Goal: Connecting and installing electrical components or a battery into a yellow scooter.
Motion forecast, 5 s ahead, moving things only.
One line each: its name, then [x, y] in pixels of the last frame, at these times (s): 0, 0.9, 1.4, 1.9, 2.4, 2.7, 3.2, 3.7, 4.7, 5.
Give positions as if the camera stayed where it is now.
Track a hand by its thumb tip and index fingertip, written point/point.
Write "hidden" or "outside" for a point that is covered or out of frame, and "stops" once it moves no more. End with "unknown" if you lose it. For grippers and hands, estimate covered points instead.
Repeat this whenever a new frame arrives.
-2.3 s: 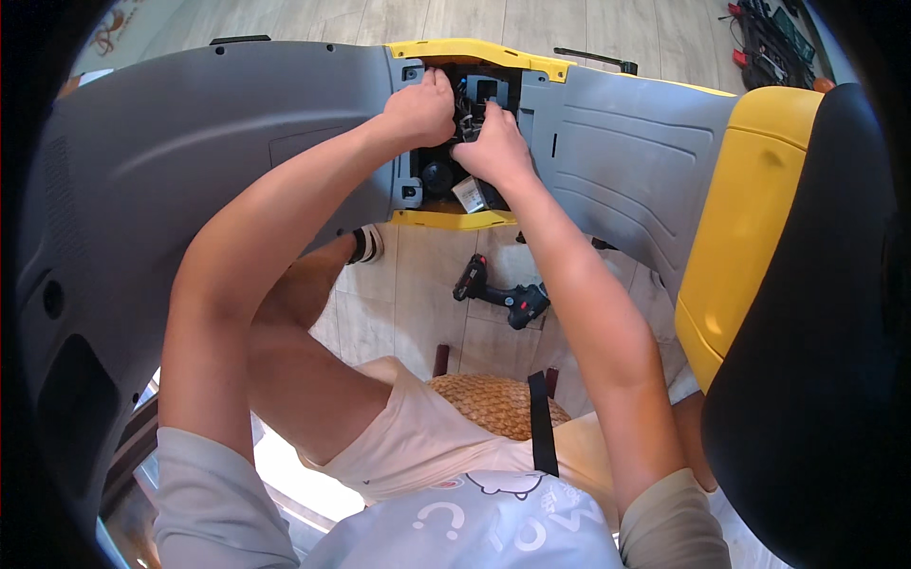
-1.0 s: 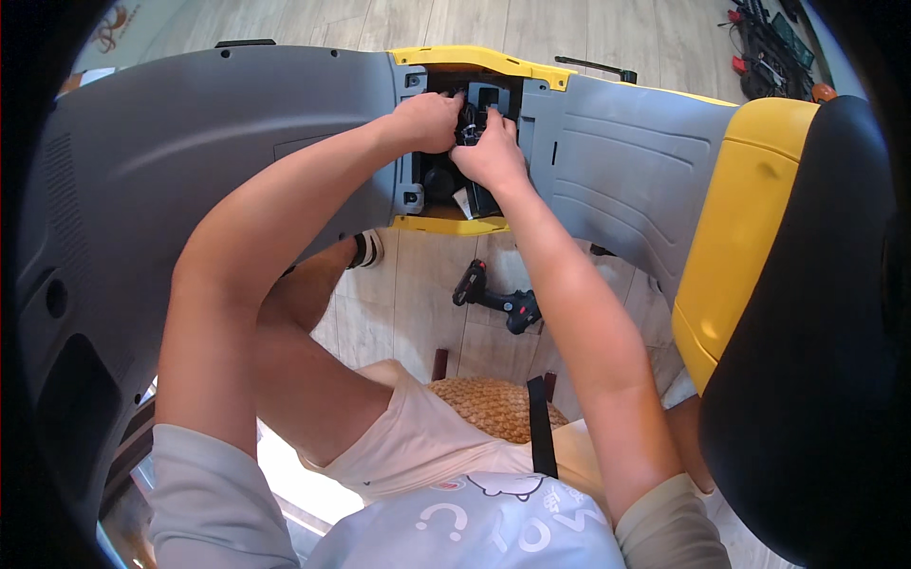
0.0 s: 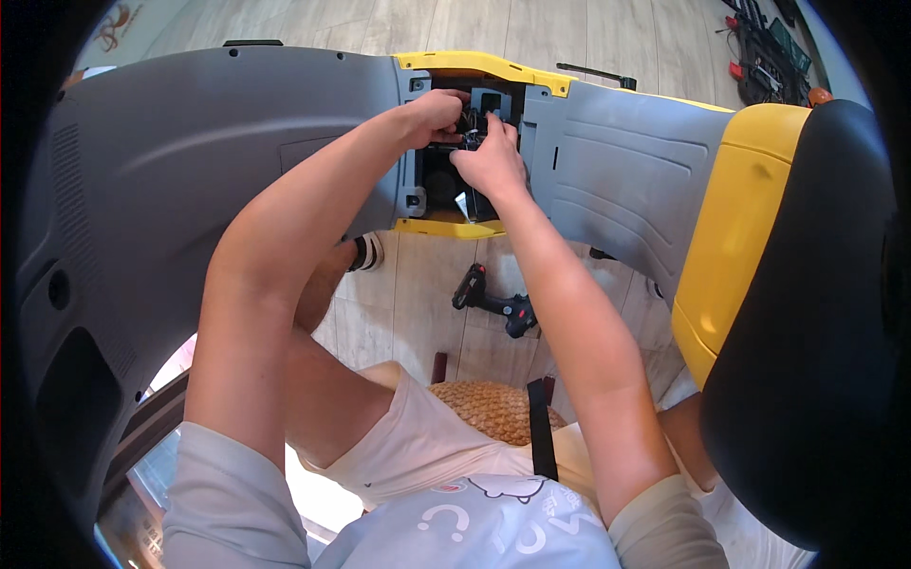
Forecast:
black electronic module with white label: [481, 182] [478, 176] [480, 174] [480, 173] [485, 159] [465, 129] [463, 102] [452, 97] [525, 126] [524, 145]
left hand: [453, 119]/[471, 99] [456, 156]/[449, 105] [451, 147]/[465, 105] [450, 138]/[464, 101] [483, 224]/[455, 165] [455, 158]/[442, 119] [436, 103]/[433, 109] [423, 93]/[417, 82] [524, 153]/[505, 96] [493, 154]/[524, 117]
right hand: [458, 155]/[494, 115] [461, 151]/[495, 113] [457, 153]/[494, 114] [453, 155]/[492, 114] [464, 108]/[486, 118] [479, 79]/[462, 112] [494, 208]/[493, 200] [545, 311]/[547, 279] [536, 361]/[532, 332] [535, 355]/[533, 324]

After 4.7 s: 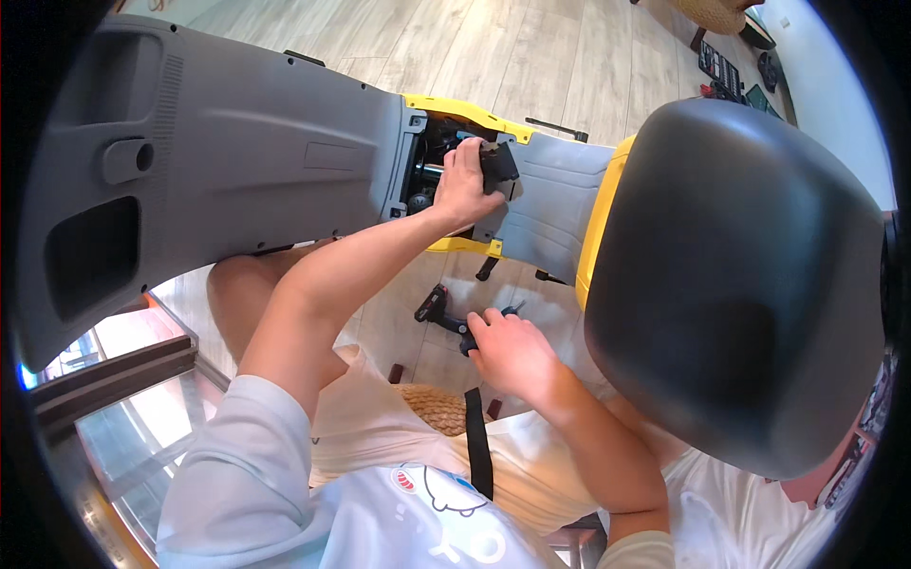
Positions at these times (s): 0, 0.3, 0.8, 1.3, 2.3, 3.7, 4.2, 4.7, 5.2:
black electronic module with white label: [495, 165] [493, 181] [461, 204] [456, 214] [406, 187] [457, 148] stops
left hand: [492, 187]/[483, 139] [468, 186]/[496, 159] [451, 196]/[477, 187] [470, 200]/[443, 179] [410, 168]/[424, 169] [439, 166]/[465, 150] [465, 172]/[474, 145] [477, 166]/[465, 130] [475, 168]/[460, 136]
right hand: [481, 353]/[480, 328] [481, 349]/[481, 323] [479, 352]/[479, 321] [479, 346]/[482, 321] [492, 336]/[496, 313] [497, 336]/[496, 320] [495, 338]/[494, 317] [497, 335]/[494, 316] [488, 339]/[491, 310]

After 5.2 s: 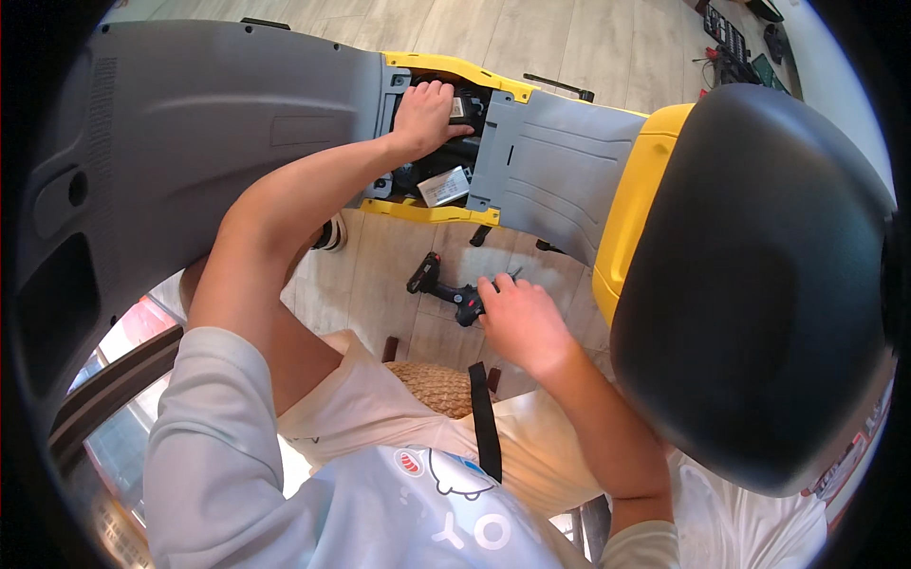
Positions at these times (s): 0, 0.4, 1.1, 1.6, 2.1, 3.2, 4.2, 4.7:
black electronic module with white label: [451, 110] [455, 113] [456, 107] [455, 109] [453, 111] [455, 108] [441, 122] [385, 167]
left hand: [467, 129]/[449, 95] [455, 137]/[452, 98] [450, 124]/[464, 87] [463, 125]/[463, 89] [459, 128]/[464, 95] [441, 135]/[444, 92] [432, 146]/[422, 114] [387, 144]/[402, 157]

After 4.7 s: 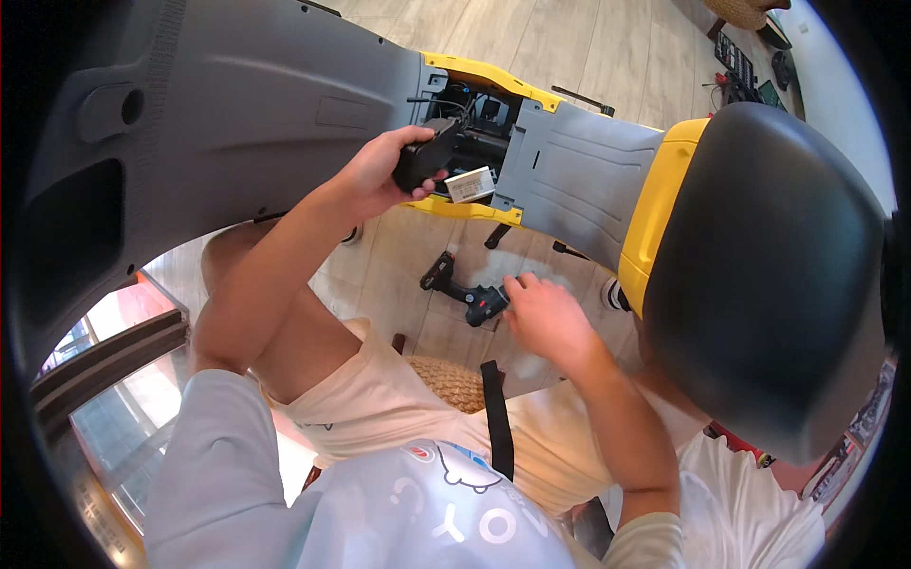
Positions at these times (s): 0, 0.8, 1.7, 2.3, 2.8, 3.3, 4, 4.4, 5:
black electronic module with white label: [424, 158] [478, 171] [491, 137] [493, 139] [485, 132] [482, 125] [489, 122] [494, 117] [498, 114]
left hand: [430, 135]/[440, 151] [476, 160]/[481, 169] [463, 167]/[472, 135] [462, 126]/[497, 96] [477, 97]/[479, 89] [473, 95]/[468, 93] [473, 129]/[488, 94] [478, 130]/[494, 95] [480, 127]/[502, 96]
right hand: [512, 317]/[513, 289] [503, 174]/[490, 179] [480, 134]/[515, 120] [489, 116]/[505, 128] [507, 118]/[497, 115] [497, 127]/[500, 116] [487, 139]/[504, 125] [507, 133]/[513, 110] [513, 134]/[518, 110]

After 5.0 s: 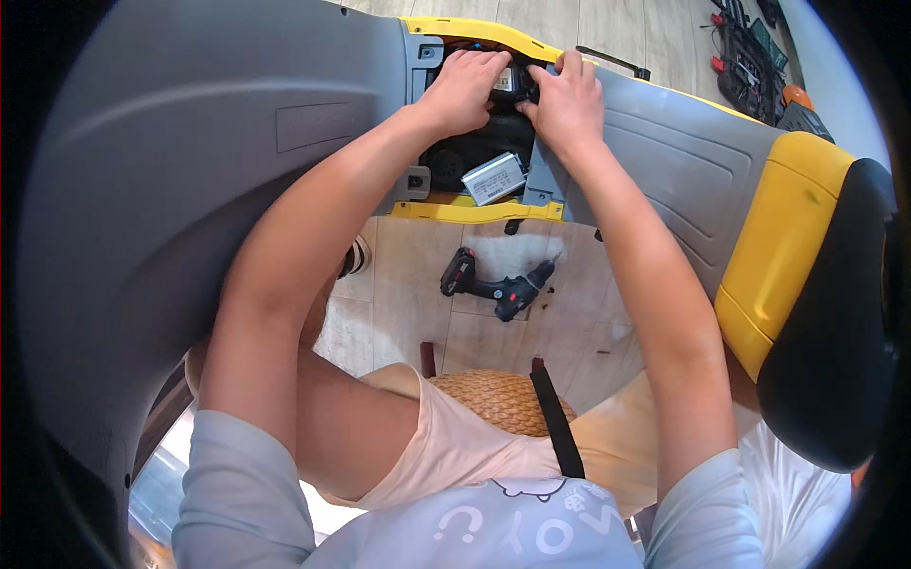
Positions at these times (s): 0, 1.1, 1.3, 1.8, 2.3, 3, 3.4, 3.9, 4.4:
left hand: [484, 100]/[508, 59] [484, 98]/[503, 53] [467, 102]/[482, 56] [468, 93]/[496, 56] [491, 106]/[495, 59] [498, 102]/[504, 59] [489, 91]/[499, 55] stops
right hand: [528, 104]/[531, 75] [522, 99]/[526, 81] [518, 104]/[526, 85] [518, 107]/[526, 82] [511, 109]/[526, 82] [506, 107]/[523, 69] [505, 103]/[523, 71] [513, 102]/[523, 79] [520, 106]/[524, 82]

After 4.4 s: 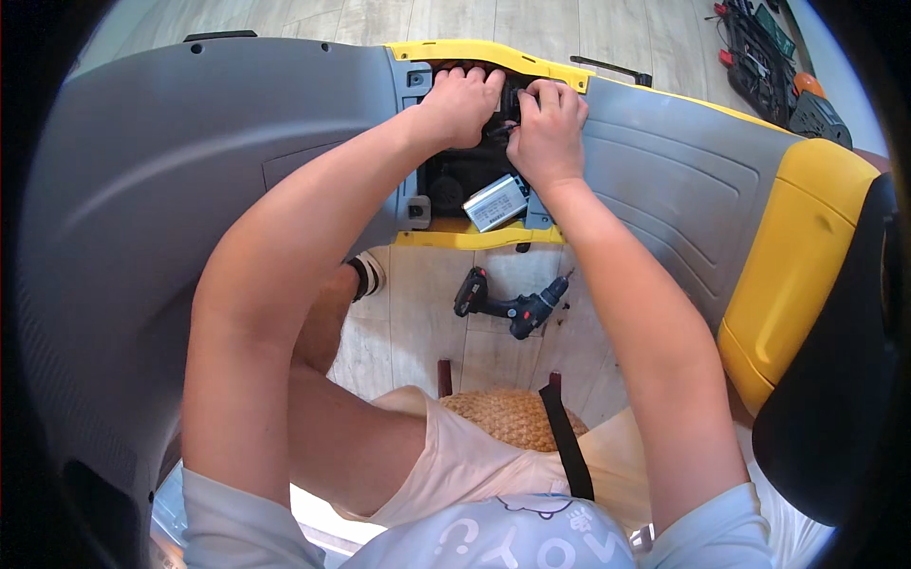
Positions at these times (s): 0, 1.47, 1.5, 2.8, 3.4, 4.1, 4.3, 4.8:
black electronic module with white label: [501, 102] [499, 108] [503, 110] [454, 108] [454, 106] [456, 103] [449, 103] [469, 100]
left hand: [466, 120]/[490, 78] [498, 119]/[497, 73] [498, 119]/[498, 73] [515, 104]/[508, 74] [490, 90]/[494, 66] [499, 160]/[498, 104] [491, 164]/[491, 109] [518, 156]/[495, 105]
right hand: [519, 125]/[521, 100] [515, 159]/[516, 141] [515, 157]/[517, 141] [535, 120]/[534, 118] [467, 80]/[492, 88] [471, 96]/[484, 71] [459, 96]/[468, 79] [437, 105]/[448, 80]

